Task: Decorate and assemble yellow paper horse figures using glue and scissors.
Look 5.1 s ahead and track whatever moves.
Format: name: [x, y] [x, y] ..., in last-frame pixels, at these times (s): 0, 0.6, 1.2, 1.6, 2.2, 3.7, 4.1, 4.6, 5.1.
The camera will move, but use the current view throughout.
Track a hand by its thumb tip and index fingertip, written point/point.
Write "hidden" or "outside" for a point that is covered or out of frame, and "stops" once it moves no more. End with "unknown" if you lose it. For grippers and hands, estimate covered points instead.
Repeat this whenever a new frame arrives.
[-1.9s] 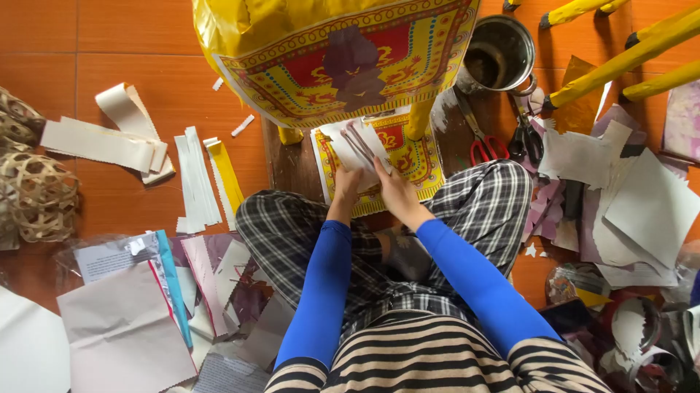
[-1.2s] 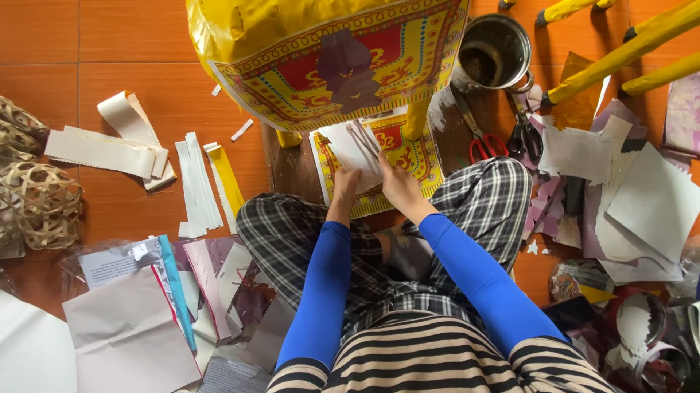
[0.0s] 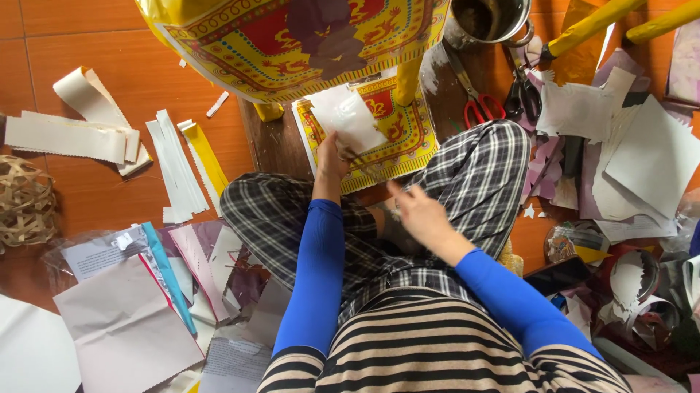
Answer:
red and green paper saddle cutout with white back: [346, 120] [339, 121] [343, 123] [342, 122] [342, 121] [345, 118] [345, 149] [313, 111] outside
two-stick glue brush: [363, 166] [389, 159] [374, 133] [356, 143] [353, 127] [533, 69] [519, 85] [519, 85] hidden
left hand: [334, 131]/[345, 132] [333, 132]/[332, 132] [339, 136]/[342, 141] [332, 137]/[337, 138] [334, 136]/[338, 136] [333, 155]/[341, 153] [310, 205]/[329, 196] [223, 202]/[218, 190] outside
right hand: [401, 206]/[390, 184] [420, 192]/[405, 171] [402, 171]/[389, 146] [395, 173]/[373, 150] [381, 154]/[374, 134] [524, 86]/[550, 47] [393, 199]/[373, 194] [327, 190]/[314, 171] outside

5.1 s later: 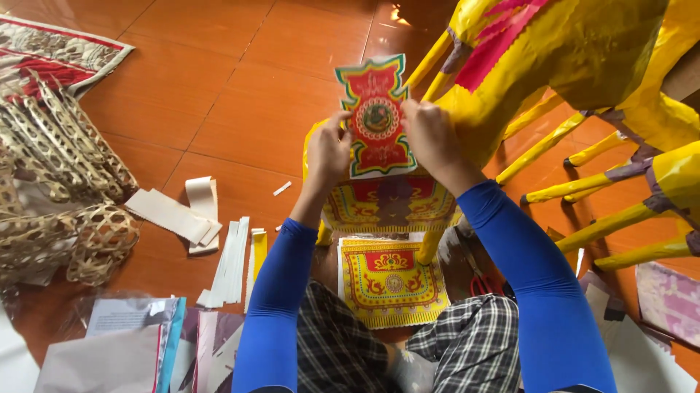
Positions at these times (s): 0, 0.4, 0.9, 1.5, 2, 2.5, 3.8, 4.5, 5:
red and green paper saddle cutout with white back: [376, 118] [370, 123] [371, 128] [374, 131] [373, 119] [381, 119] [355, 148] stops
white fringed paper strip: [232, 261] [232, 261] [232, 261] [232, 261] [232, 261] [232, 261] [232, 261] [213, 285] [223, 252]
left hand: [350, 131]/[344, 116] [346, 134]/[348, 119] [348, 132]/[350, 115] [367, 156]/[339, 114] [367, 166]/[350, 109] [361, 170]/[351, 114] [216, 271]/[215, 272] [228, 231]/[219, 227] [209, 242]/[211, 240]
right hand: [402, 118]/[405, 108] [401, 125]/[399, 122] [390, 116]/[390, 121] [344, 101]/[362, 120] [372, 144]/[376, 109] [408, 165]/[404, 111] [462, 275]/[465, 279] [469, 278]/[476, 284] [472, 287]/[479, 292]

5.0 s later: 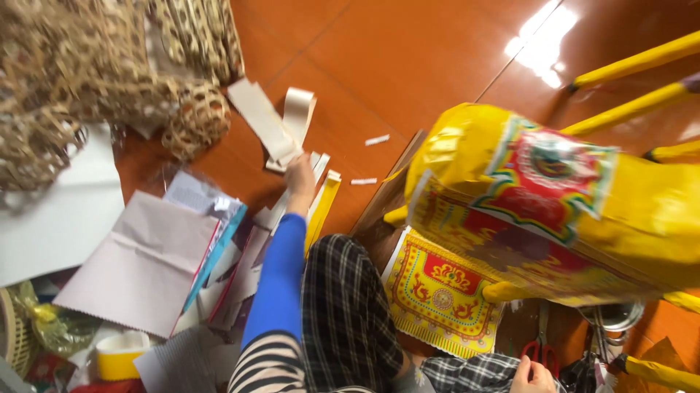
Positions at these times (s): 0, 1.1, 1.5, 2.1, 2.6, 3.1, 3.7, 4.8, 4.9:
white fringed paper strip: [314, 172] outside outside outside outside outside outside hidden hidden
left hand: [308, 159]/[310, 157] [668, 384]/[694, 367] outside outside outside outside outside [447, 376]/[453, 357] [447, 383]/[452, 364]
right hand: [526, 355]/[529, 365] outside outside outside outside [685, 352]/[678, 343] [560, 354]/[553, 347] outside outside

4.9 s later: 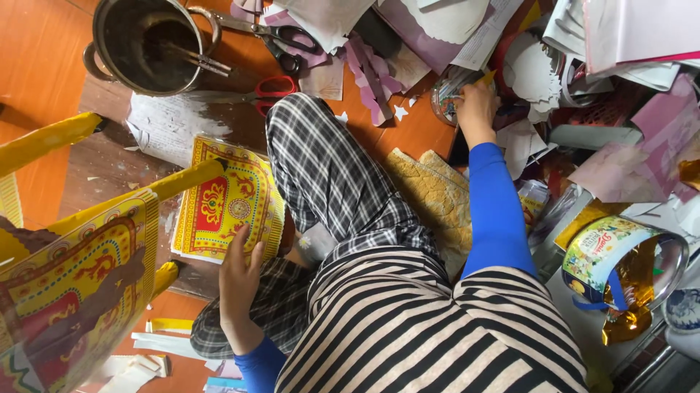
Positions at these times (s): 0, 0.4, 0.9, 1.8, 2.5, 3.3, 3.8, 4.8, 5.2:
small colorful paper eye cutout: hidden [458, 81] [280, 207] [147, 70] [146, 122] [60, 392] hidden hidden hidden
left hand: [258, 242]/[247, 225] [257, 242]/[242, 225] [269, 222]/[262, 217] [237, 227]/[236, 223] [213, 229]/[208, 219] [87, 356]/[67, 366] unknown
right hand: [456, 99]/[462, 93] [465, 74]/[467, 73] [282, 197]/[281, 201] [144, 74]/[153, 72] [161, 109]/[144, 110] [75, 346]/[2, 342] unknown

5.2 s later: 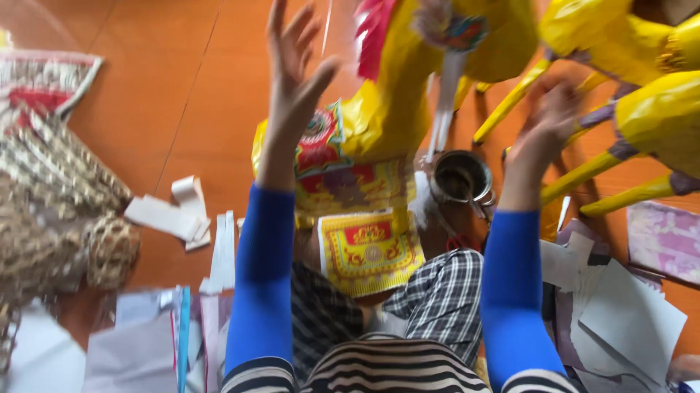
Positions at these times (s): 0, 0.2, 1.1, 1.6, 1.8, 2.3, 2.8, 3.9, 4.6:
yellow paper horse with red mane: [355, 142] [355, 142] [324, 204] [335, 119] [348, 102] [361, 106] [356, 109] [352, 137] [352, 137]
left hand: [338, 62]/[279, 8] [333, 231]/[336, 221] [368, 298]/[363, 275] [321, 225]/[323, 216] [315, 203]/[313, 199] [313, 204]/[312, 193] [310, 203]/[310, 193] [293, 253]/[293, 252] [292, 266]/[291, 262]
right hand: [558, 88]/[556, 81] [408, 219]/[405, 197] [365, 207]/[364, 197] [390, 203]/[393, 195] [378, 196]/[385, 192] [376, 204]/[386, 202] [377, 205]/[390, 192] [575, 357]/[574, 366] [559, 353]/[566, 358]

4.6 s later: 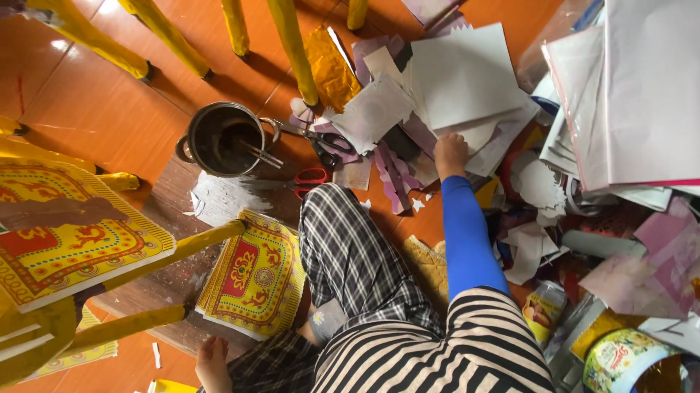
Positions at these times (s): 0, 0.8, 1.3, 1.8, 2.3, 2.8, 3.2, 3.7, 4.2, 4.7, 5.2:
white paper sheet with zigzag edge: [467, 76] [478, 76] [372, 165] [333, 249] [310, 245] [297, 236] [299, 244] [303, 252] [301, 252] [295, 259] [272, 262]
black-handled pinking shears: [319, 140] [319, 140] [319, 140] [319, 140] [315, 134] [395, 207] [425, 275] [414, 274] [405, 273] [404, 278] [385, 270]
left hand: [215, 335]/[213, 330] [235, 331]/[234, 327] [272, 262]/[249, 239] [304, 282]/[308, 253] [299, 277]/[296, 266] [293, 276]/[274, 264] [297, 285]/[254, 268] [301, 294]/[261, 276] [299, 292]/[260, 278] [301, 298]/[261, 284] [273, 304]/[235, 293]
right hand: [441, 140]/[448, 137] [464, 116]/[473, 111] [451, 151]/[452, 147] [347, 165]/[346, 164] [331, 143]/[311, 118] [397, 229]/[389, 205] [430, 307]/[422, 269] [418, 309]/[413, 269] [409, 303]/[405, 277] [409, 306]/[403, 275] [388, 306]/[379, 271]

